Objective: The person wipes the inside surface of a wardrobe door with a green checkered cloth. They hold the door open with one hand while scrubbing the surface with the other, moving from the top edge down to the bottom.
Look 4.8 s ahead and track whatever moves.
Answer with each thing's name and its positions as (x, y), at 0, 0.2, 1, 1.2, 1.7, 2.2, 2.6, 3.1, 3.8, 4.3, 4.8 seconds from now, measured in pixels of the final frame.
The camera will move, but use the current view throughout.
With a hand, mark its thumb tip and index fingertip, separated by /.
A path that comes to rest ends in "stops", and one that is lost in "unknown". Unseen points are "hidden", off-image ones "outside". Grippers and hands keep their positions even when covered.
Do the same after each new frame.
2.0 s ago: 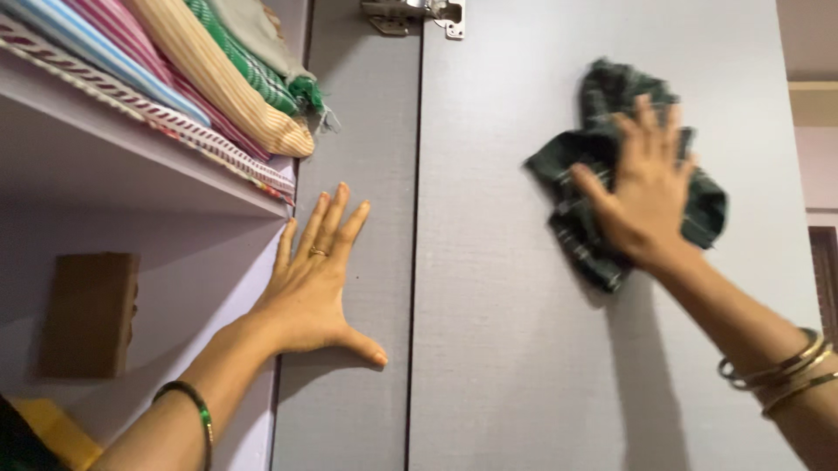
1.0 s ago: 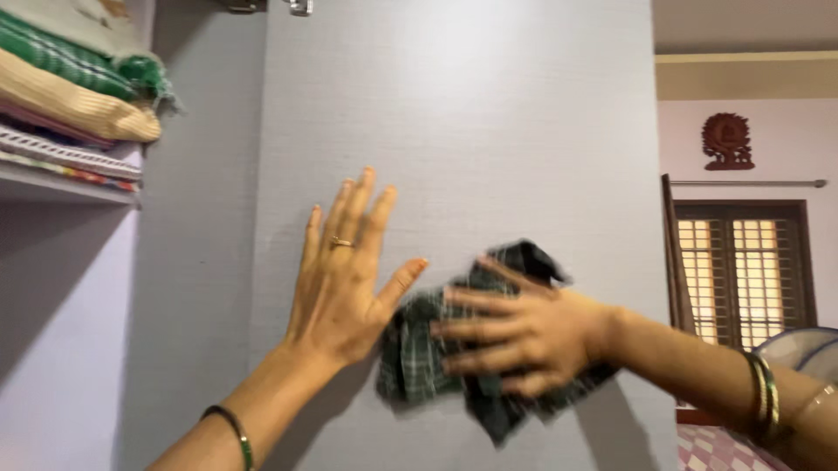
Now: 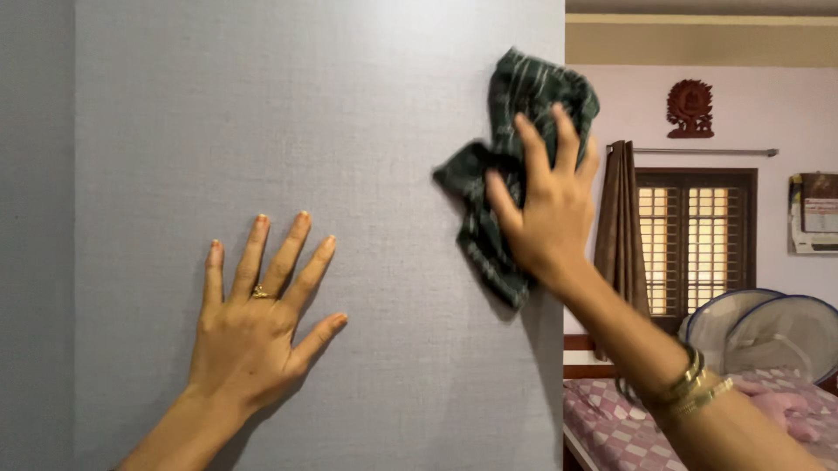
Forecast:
green checkered cloth: (517, 177) (509, 355) (416, 385) (484, 177) (270, 391) (191, 378) (167, 232) outside outside outside outside
left hand: (344, 321)/(331, 245) (343, 332)/(330, 258) (206, 410)/(149, 291) (130, 460)/(84, 332) outside/(29, 435) outside outside outside outside outside outside
right hand: (496, 187)/(523, 129) (486, 372)/(494, 306) (420, 422)/(372, 375) (431, 196)/(444, 127) (258, 435)/(186, 398) (158, 460)/(97, 397) (109, 271)/(89, 202) outside outside outside outside

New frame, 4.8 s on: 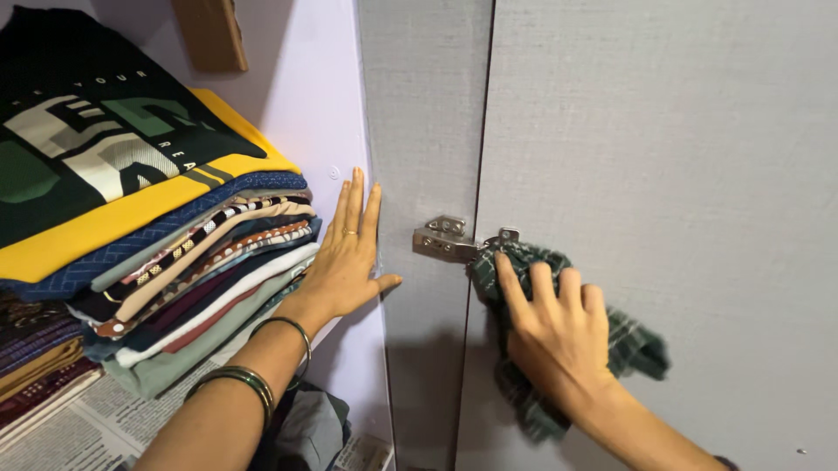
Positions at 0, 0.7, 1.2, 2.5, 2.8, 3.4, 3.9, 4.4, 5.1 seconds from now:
green checkered cloth: (557, 334) (492, 321) (446, 385) (737, 196) (677, 152) outside outside outside outside
left hand: (399, 284)/(374, 184) (374, 286)/(375, 185) (373, 307)/(379, 189) (377, 294)/(387, 188) (385, 278)/(384, 190) (514, 265)/(488, 199) (600, 302)/(602, 235) (503, 286)/(468, 248) (508, 292)/(467, 247)
right hand: (535, 314)/(506, 258) (475, 326)/(440, 282) (440, 408)/(414, 382) (716, 201)/(779, 124) (618, 131)/(691, 50) outside outside (826, 340)/outside outside

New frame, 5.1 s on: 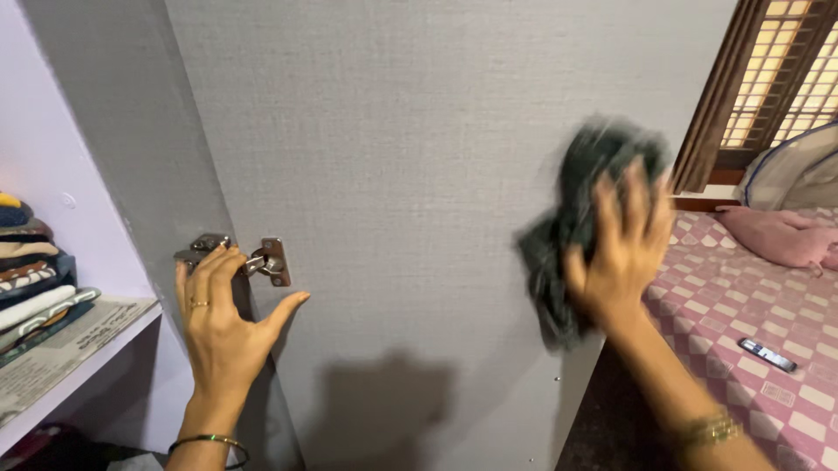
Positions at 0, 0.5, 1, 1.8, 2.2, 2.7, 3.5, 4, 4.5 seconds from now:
green checkered cloth: (592, 229) (431, 333) (370, 196) (321, 354) (260, 310) (261, 340) (260, 316) (295, 396) (309, 438)
left hand: (302, 296)/(243, 258) (288, 301)/(244, 261) (271, 304)/(223, 254) (163, 333)/(145, 278) (155, 379)/(117, 328) (159, 382)/(117, 329) (142, 370)/(110, 329) (142, 364)/(110, 328) (136, 377)/(111, 331)
right hand: (579, 236)/(605, 180) (419, 360)/(388, 332) (358, 217)/(331, 157) (315, 369)/(283, 339) (245, 329)/(212, 296) (251, 345)/(218, 317) (258, 333)/(241, 310) (288, 424)/(273, 403) outside/(283, 454)

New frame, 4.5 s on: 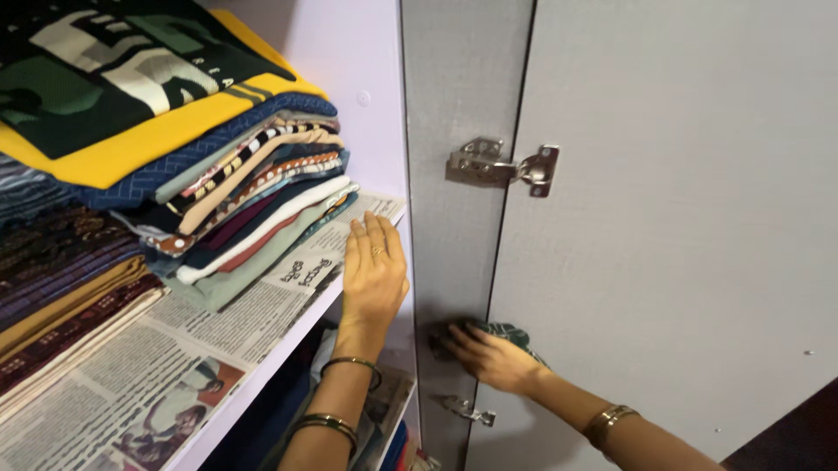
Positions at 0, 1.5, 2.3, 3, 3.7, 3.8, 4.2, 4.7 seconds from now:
green checkered cloth: (487, 347) (800, 266) (836, 337) (784, 383) (730, 360) (713, 390) (835, 265) (828, 252)
left hand: (387, 259)/(376, 217) (518, 286)/(514, 233) (644, 343)/(648, 262) (635, 348)/(636, 266) (626, 350)/(632, 274) (625, 352)/(634, 275) (631, 351)/(645, 279) (538, 327)/(488, 253)
right hand: (474, 371)/(463, 355) (783, 276)/outside (809, 337)/outside (764, 377)/(819, 349) (720, 384)/(720, 355) (714, 416)/(693, 385) (800, 281)/outside (817, 263)/outside

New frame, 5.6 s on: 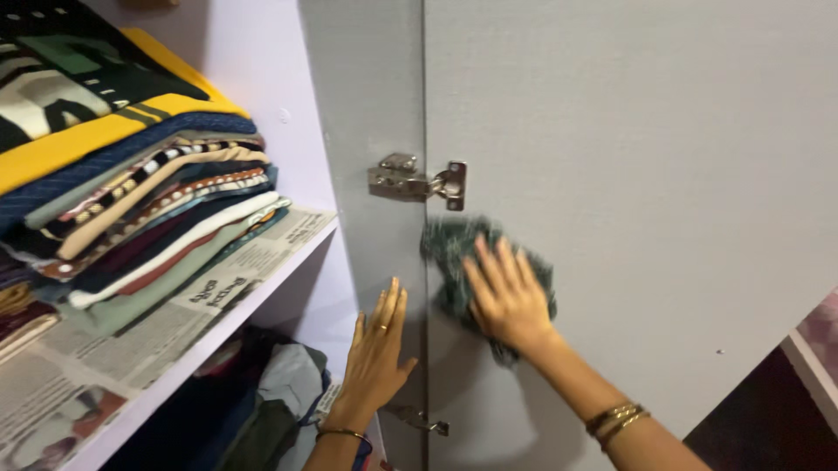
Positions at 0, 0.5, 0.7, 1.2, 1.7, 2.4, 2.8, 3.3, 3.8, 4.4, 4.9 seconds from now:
green checkered cloth: (484, 281) (435, 244) (412, 303) (411, 249) (430, 316) (492, 303) (493, 339) (644, 222) (639, 319) (661, 394) (687, 393)
left hand: (414, 361)/(403, 288) (368, 377)/(353, 317) (363, 384)/(345, 323) (348, 388)/(328, 332) (338, 378)/(321, 332) (397, 373)/(382, 328) (434, 367)/(418, 320) (457, 354)/(447, 313) (490, 350)/(490, 298) (556, 358)/(585, 310) (550, 374)/(578, 316)
right hand: (474, 293)/(468, 258) (425, 255)/(414, 222) (405, 318)/(390, 288) (410, 272)/(399, 235) (429, 334)/(409, 311) (497, 310)/(477, 284) (503, 365)/(475, 353) (624, 254)/(625, 217) (651, 342)/(625, 323) (646, 409)/(648, 374) (673, 384)/(752, 377)

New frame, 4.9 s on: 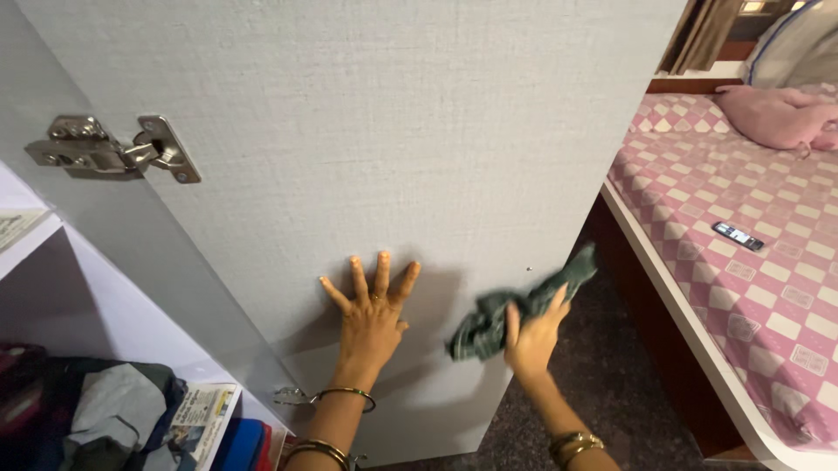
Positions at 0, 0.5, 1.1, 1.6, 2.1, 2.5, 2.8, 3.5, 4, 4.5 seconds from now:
green checkered cloth: (521, 309) (548, 259) (573, 270) (519, 341) (451, 318) (429, 247) (338, 322) (271, 318) (209, 264) (273, 370)
left hand: (405, 323)/(415, 262) (404, 325)/(413, 264) (403, 325)/(410, 263) (403, 325)/(410, 263) (362, 339)/(355, 277) (303, 380)/(250, 322) (283, 390)/(233, 329) (232, 404)/(185, 351) (244, 416)/(192, 375) (258, 401)/(207, 383)
right hand: (509, 304)/(568, 281) (535, 249)/(594, 227) (579, 281)/(611, 258) (528, 358)/(493, 351) (479, 336)/(446, 334) (426, 278)/(406, 252) (358, 346)/(319, 334) (293, 352)/(258, 336) (225, 290)/(173, 262) (272, 386)/(244, 369)

